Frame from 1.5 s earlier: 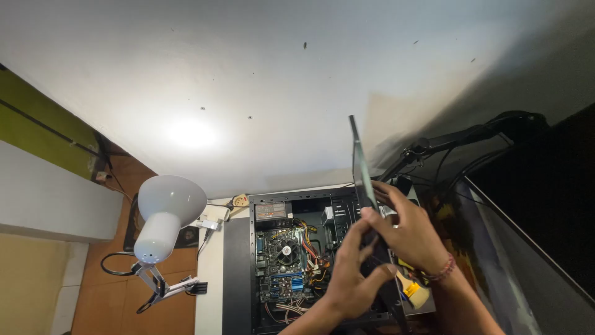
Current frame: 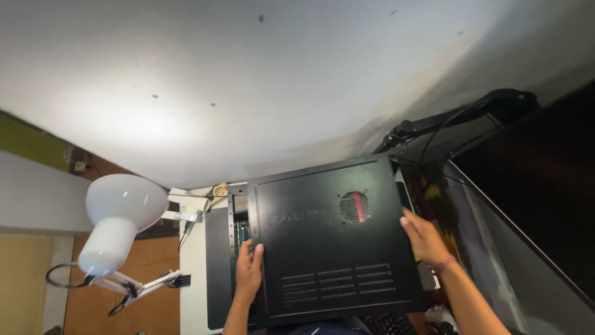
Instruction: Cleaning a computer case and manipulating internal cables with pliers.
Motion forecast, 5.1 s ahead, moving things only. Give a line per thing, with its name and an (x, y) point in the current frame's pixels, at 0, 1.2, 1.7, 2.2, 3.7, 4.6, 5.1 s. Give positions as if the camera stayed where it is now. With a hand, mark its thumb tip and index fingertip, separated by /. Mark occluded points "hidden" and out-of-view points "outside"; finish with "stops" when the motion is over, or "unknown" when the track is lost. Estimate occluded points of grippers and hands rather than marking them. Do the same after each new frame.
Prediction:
black computer case side panel: (330, 242) (311, 241) (309, 236) (309, 241) (290, 240) (290, 239) (298, 238)
wooden paintbrush with red tip: (395, 265) (395, 265) (400, 261) (421, 221) (251, 189) (260, 166) (246, 205)
left hand: (261, 246)/(260, 240) (260, 241)/(251, 233) (256, 242)/(246, 234) (254, 244)/(244, 237) (249, 252)/(229, 232) stops
right hand: (403, 220)/(403, 209) (403, 251)/(401, 250) (392, 252)/(398, 246) (425, 217)/(432, 216) (246, 186)/(244, 183) (257, 162)/(256, 158) (242, 199)/(242, 199)

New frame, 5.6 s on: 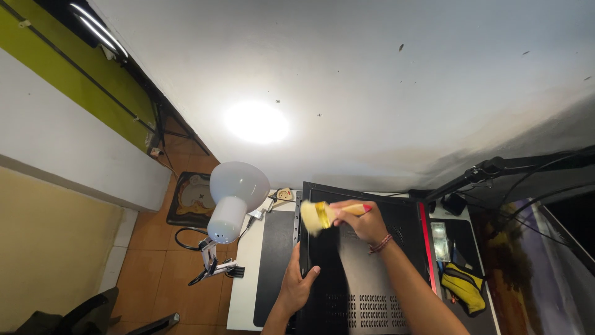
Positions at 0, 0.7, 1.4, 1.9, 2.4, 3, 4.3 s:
wooden paintbrush with red tip: (330, 213) (346, 197) (359, 202) (348, 200) (342, 188) (332, 184) (354, 194)
left hand: (317, 267)/(299, 243) (318, 267)/(302, 242) (314, 266)/(296, 243) (315, 266)/(298, 239) (316, 257)/(311, 241) (319, 258)/(311, 238) (314, 260)/(310, 243)
right hand: (340, 213)/(333, 207) (354, 192)/(349, 190) (371, 200)/(365, 197) (362, 201)/(353, 197) (357, 190)/(348, 183) (348, 183)/(338, 179) (369, 196)/(361, 191)

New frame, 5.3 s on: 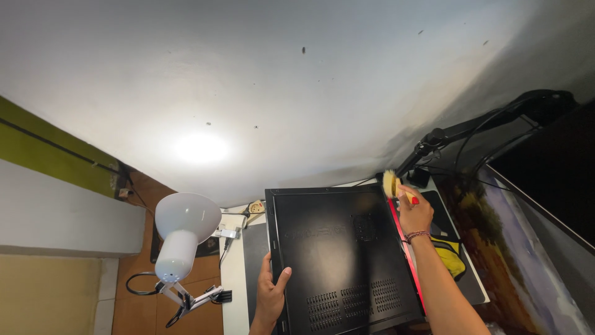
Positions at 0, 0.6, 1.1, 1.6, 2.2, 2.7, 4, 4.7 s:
black computer case side panel: (338, 257) (340, 258) (332, 255) (346, 252) (363, 257) stops
wooden paintbrush with red tip: (399, 189) (400, 195) (437, 208) (442, 214) (420, 195) (428, 223) (441, 242) (447, 253)
left hand: (288, 268)/(280, 251) (288, 268)/(279, 250) (277, 267)/(275, 250) (293, 260)/(290, 246) (314, 264)/(306, 251) (318, 262)/(310, 248) (324, 262)/(311, 247) (322, 262)/(307, 247)
right hand: (400, 192)/(401, 186) (407, 199)/(403, 193) (455, 213)/(446, 208) (466, 218)/(451, 214) (425, 196)/(423, 189) (429, 216)/(437, 221) (447, 244)/(442, 238) (453, 255)/(449, 250)

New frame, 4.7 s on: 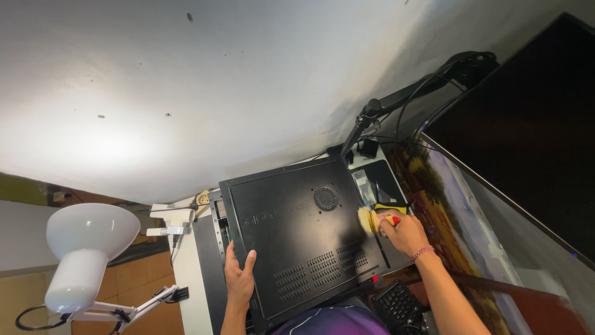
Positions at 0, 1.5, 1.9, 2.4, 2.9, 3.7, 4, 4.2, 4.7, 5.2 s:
wooden paintbrush with red tip: (377, 221) (398, 241) (380, 232) (315, 218) (325, 201) (299, 201) (268, 217) (265, 213) (228, 203) (225, 195)
right hand: (382, 222)/(379, 217) (407, 239)/(402, 236) (384, 228)/(385, 226) (314, 215)/(322, 219) (322, 191)/(328, 198) (299, 201)/(302, 202) (265, 225)/(271, 225) (271, 207)/(269, 210) (235, 207)/(234, 203) (229, 194)/(230, 189)

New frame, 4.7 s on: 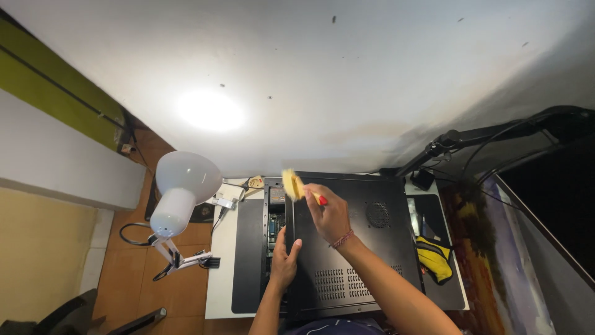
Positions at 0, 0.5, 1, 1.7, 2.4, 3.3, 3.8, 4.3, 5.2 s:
black computer case side panel: (351, 242) (352, 242) (350, 242) (349, 240) (344, 241) (339, 244) stops
wooden paintbrush with red tip: (301, 189) (300, 182) (302, 195) (302, 186) (313, 190) (405, 218) (410, 218) (420, 226) (426, 278)
left hand: (300, 240)/(294, 225) (301, 241)/(293, 225) (300, 243)/(290, 226) (299, 244)/(288, 228) (295, 244)/(286, 230) (288, 247)/(282, 234) (289, 247)/(284, 236) (289, 248)/(285, 236) (292, 243)/(289, 232)
right hand: (308, 195)/(306, 191) (305, 182)/(304, 178) (309, 188)/(305, 196) (311, 185)/(308, 181) (322, 183)/(317, 188) (412, 206)/(409, 213) (414, 217)/(412, 217) (426, 229)/(422, 225) (431, 269)/(440, 286)

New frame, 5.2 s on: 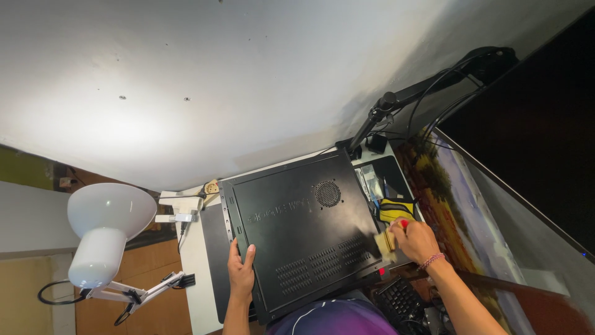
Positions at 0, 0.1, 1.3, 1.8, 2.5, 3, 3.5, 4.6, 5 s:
wooden paintbrush with red tip: (390, 237) (393, 245) (316, 252) (385, 227) (289, 278) (362, 265) (378, 273) (328, 281) (305, 286)
left hand: (252, 245)/(247, 234) (252, 243)/(247, 232) (246, 236)/(248, 224) (244, 236)/(247, 224) (245, 233)/(247, 221) (247, 234)/(248, 221) stops
right hand: (392, 227)/(404, 241) (392, 231)/(397, 237) (324, 240)/(318, 247) (380, 229)/(383, 230) (294, 271)/(293, 275) (371, 258)/(363, 261) (381, 263)/(381, 269) (337, 261)/(335, 273) (302, 275)/(306, 278)

